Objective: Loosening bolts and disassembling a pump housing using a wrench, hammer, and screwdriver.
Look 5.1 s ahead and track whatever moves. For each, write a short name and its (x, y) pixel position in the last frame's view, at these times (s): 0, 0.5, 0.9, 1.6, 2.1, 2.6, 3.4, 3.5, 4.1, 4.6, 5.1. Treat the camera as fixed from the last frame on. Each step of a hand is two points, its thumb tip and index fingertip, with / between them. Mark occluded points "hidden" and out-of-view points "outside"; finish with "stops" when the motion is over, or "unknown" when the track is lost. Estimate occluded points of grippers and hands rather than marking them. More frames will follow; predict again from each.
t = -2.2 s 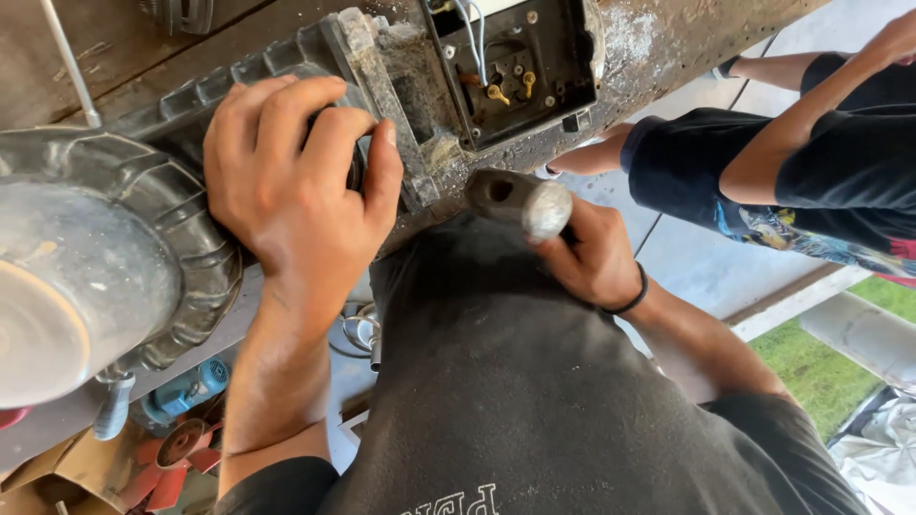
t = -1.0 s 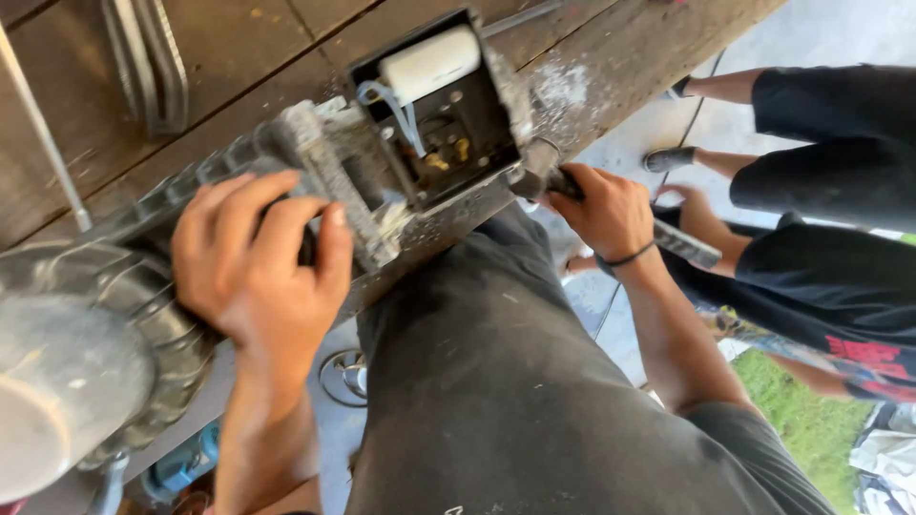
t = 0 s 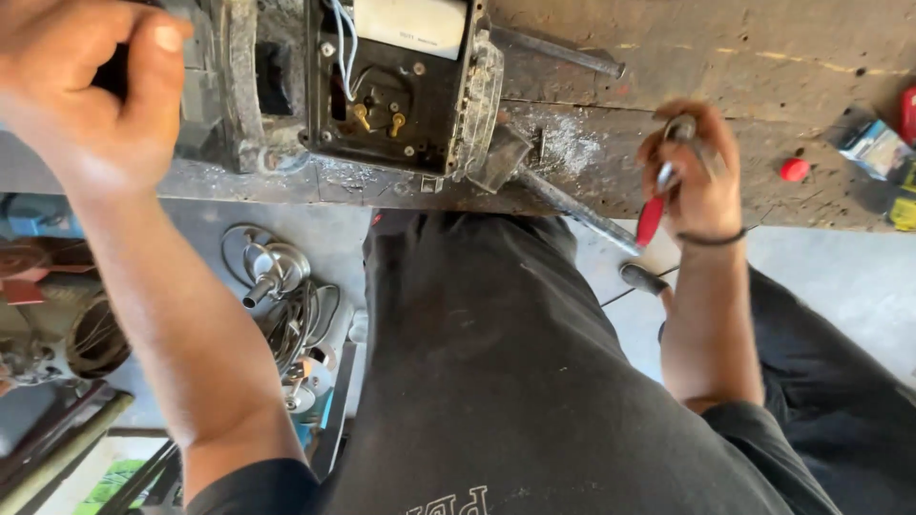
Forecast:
red-handled ratchet wrench: (660, 189) (584, 256) (569, 262) (565, 260) (548, 243) (547, 236) (566, 257) (590, 261) (555, 244) (541, 221) (557, 248)
chrome socket extension bar: (678, 132) (547, 182) (521, 183) (521, 185) (512, 187) (515, 188) (523, 183) stops
water pump with motor and open terminal box: (215, 86) (202, 66) (177, 55) (179, 41) (180, 41) (178, 43) (165, 43) (165, 35) (166, 25) (156, 38) (165, 40)
left hand: (160, 19)/(184, 41) (157, 43)/(181, 47) (143, 36)/(169, 43) (136, 12)/(164, 39) (129, 6)/(147, 47) outside/(132, 37) outside/(139, 36) outside/(142, 27) outside/(147, 27) outside/(132, 35) outside/(136, 30)
right hand: (664, 153)/(661, 120) (597, 190)/(585, 189) (577, 176)/(555, 185) (561, 178)/(568, 197) (544, 187)/(561, 196) (545, 195)/(567, 194) (565, 172)/(553, 180) (575, 170)/(557, 171) (563, 178)/(575, 186) (574, 172)/(567, 180) (567, 169)/(574, 190)

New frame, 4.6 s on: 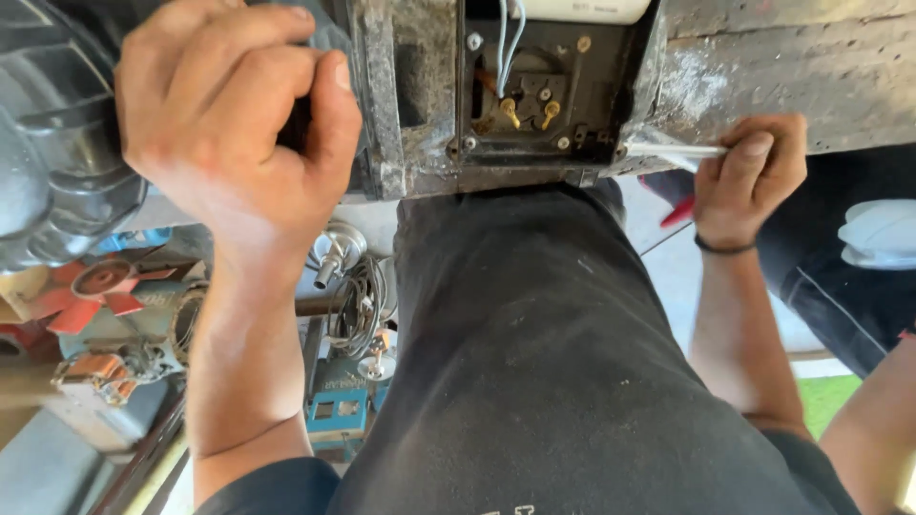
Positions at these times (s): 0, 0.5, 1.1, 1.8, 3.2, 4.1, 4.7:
red-handled ratchet wrench: (704, 193) (726, 221) (767, 234) (701, 181) (727, 163) (724, 167) (741, 163)
chrome socket extension bar: (683, 150) (689, 148) (698, 148) (685, 142) (676, 135) (675, 137) (740, 124)
water pump with motor and open terminal box: (358, 86) (366, 85) (366, 88) (357, 90) (369, 84) (369, 107) (493, 261)
left hand: (326, 47)/(320, 83) (330, 34)/(325, 76) (327, 33)/(310, 94) (316, 46)/(306, 99) (340, 45)/(326, 75) (331, 57)/(313, 97) (715, 131)/(708, 109)
right hand: (765, 136)/(733, 140) (752, 133)/(740, 149) (757, 121)/(737, 146) (761, 144)/(738, 123) (733, 152)/(744, 118) (755, 176)/(743, 123) (718, 170)/(713, 166)

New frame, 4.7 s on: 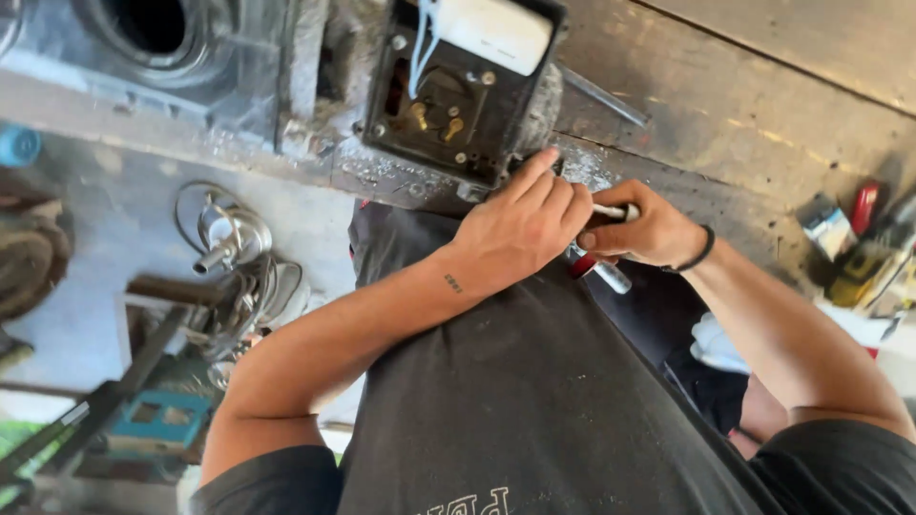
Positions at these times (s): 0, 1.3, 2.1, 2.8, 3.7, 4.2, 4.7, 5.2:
red-handled ratchet wrench: (598, 246) (597, 234) (642, 151) (615, 238) (622, 165) (590, 211) (610, 199) (619, 281)
chrome socket extension bar: (598, 209) (599, 194) (600, 187) (579, 172) (566, 184) (569, 180) (565, 179) (563, 186)
left hand: (573, 200)/(574, 184) (585, 176)/(577, 180) (587, 169)/(584, 167) (581, 198)/(568, 149) (554, 188)/(571, 200) (556, 176)/(580, 166) (555, 183)/(574, 175) (548, 184)/(567, 176)
right hand: (582, 247)/(579, 243) (597, 213)/(586, 220) (608, 177)/(603, 176) (612, 216)/(584, 202) (589, 221)/(605, 198) (656, 188)/(689, 153) (639, 178)/(587, 214) (605, 243)/(594, 240)

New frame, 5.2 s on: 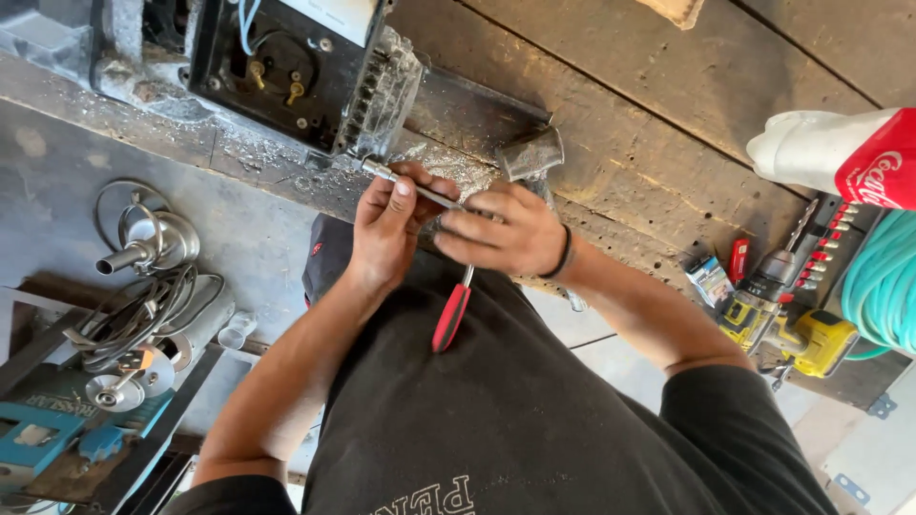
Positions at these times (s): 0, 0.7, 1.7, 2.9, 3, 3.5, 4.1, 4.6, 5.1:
red-handled ratchet wrench: (462, 286) (486, 270) (468, 283) (544, 168) (551, 173) (539, 225) (553, 308) (554, 311) (465, 170)
chrome socket extension bar: (415, 187) (407, 187) (403, 192) (427, 200) (425, 205) (413, 235) (454, 247) (416, 215) (400, 233)
left hand: (402, 184)/(427, 181) (418, 181)/(440, 178) (417, 183)/(437, 178) (433, 184)/(453, 186) (432, 193)/(452, 194) (422, 212)/(444, 219) (453, 209)/(472, 225) (408, 184)/(428, 191) (404, 213)/(405, 220)
right hand: (451, 246)/(440, 243) (475, 251)/(453, 234) (460, 247)/(459, 243) (518, 196)/(508, 194) (515, 208)/(508, 203) (493, 278)/(501, 243) (468, 313)/(500, 292) (514, 394)/(505, 373) (481, 184)/(497, 145)

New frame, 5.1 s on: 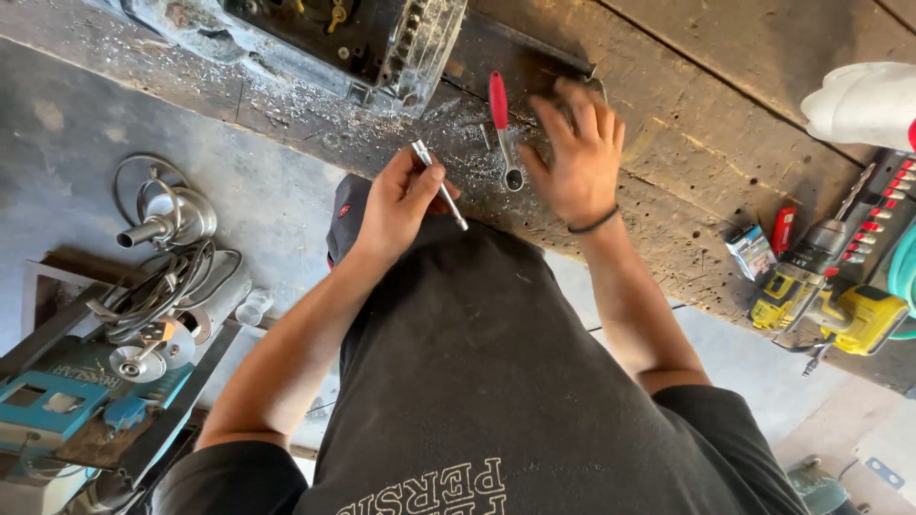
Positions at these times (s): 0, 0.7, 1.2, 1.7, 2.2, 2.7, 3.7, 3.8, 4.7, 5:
chrome socket extension bar: (439, 185) (473, 138) (462, 133) (468, 134) (469, 135) (469, 132) (515, 138) (515, 138) (515, 138) (524, 141)
long rusty bolt: hidden hidden hidden hidden hidden hidden (426, 114) (416, 109) (571, 147) (569, 144)
left hand: (440, 168)/(439, 176) (464, 132)/(472, 128) (452, 126)/(468, 128) (449, 123)/(475, 102) (444, 125)/(476, 97) (439, 126)/(474, 98) (325, 133)/(318, 80) (335, 141)/(343, 91) (409, 199)/(425, 186) (505, 177)/(489, 157)
right hand: (517, 141)/(537, 98) (527, 156)/(503, 181) (514, 147)/(505, 192) (517, 155)/(501, 168) (544, 137)/(504, 186) (513, 155)/(503, 150) (453, 125)/(449, 135) (435, 102)/(430, 140) (570, 193)/(561, 201) (578, 185)/(586, 183)

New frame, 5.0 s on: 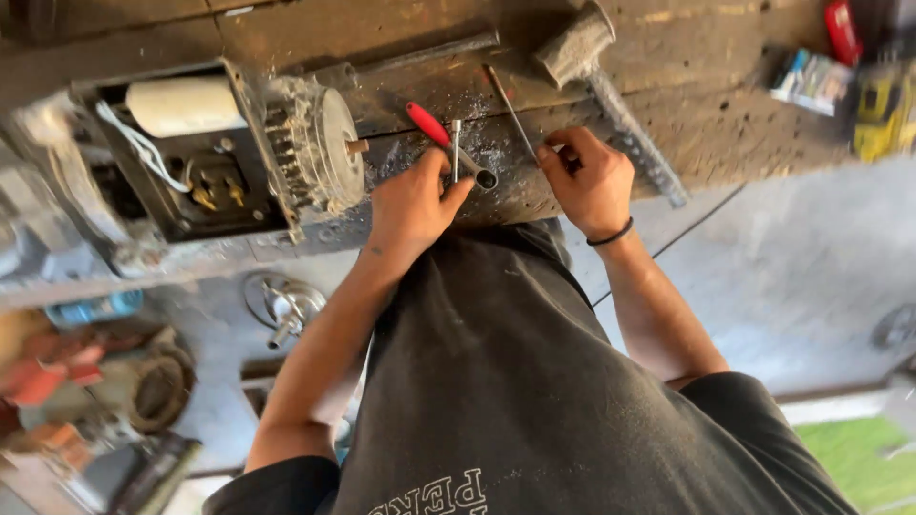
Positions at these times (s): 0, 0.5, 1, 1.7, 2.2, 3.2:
red-handled ratchet wrench: (449, 146) (449, 146) (496, 161) stops
chrome socket extension bar: (455, 154) (433, 197) (455, 182) (454, 169) stops
water pump with motor and open terminal box: (64, 193) (64, 193) (64, 193) (64, 193) (38, 189) (28, 247)
left hand: (468, 185)/(446, 174) (444, 207)/(428, 210) (462, 196)/(452, 175) (3, 347)/outside outside outside
right hand: (544, 148)/(551, 140) (478, 198)/(471, 151) (512, 210)/(501, 153) (381, 219)/(385, 188) (329, 122)/(311, 58) (363, 195)/(359, 180)

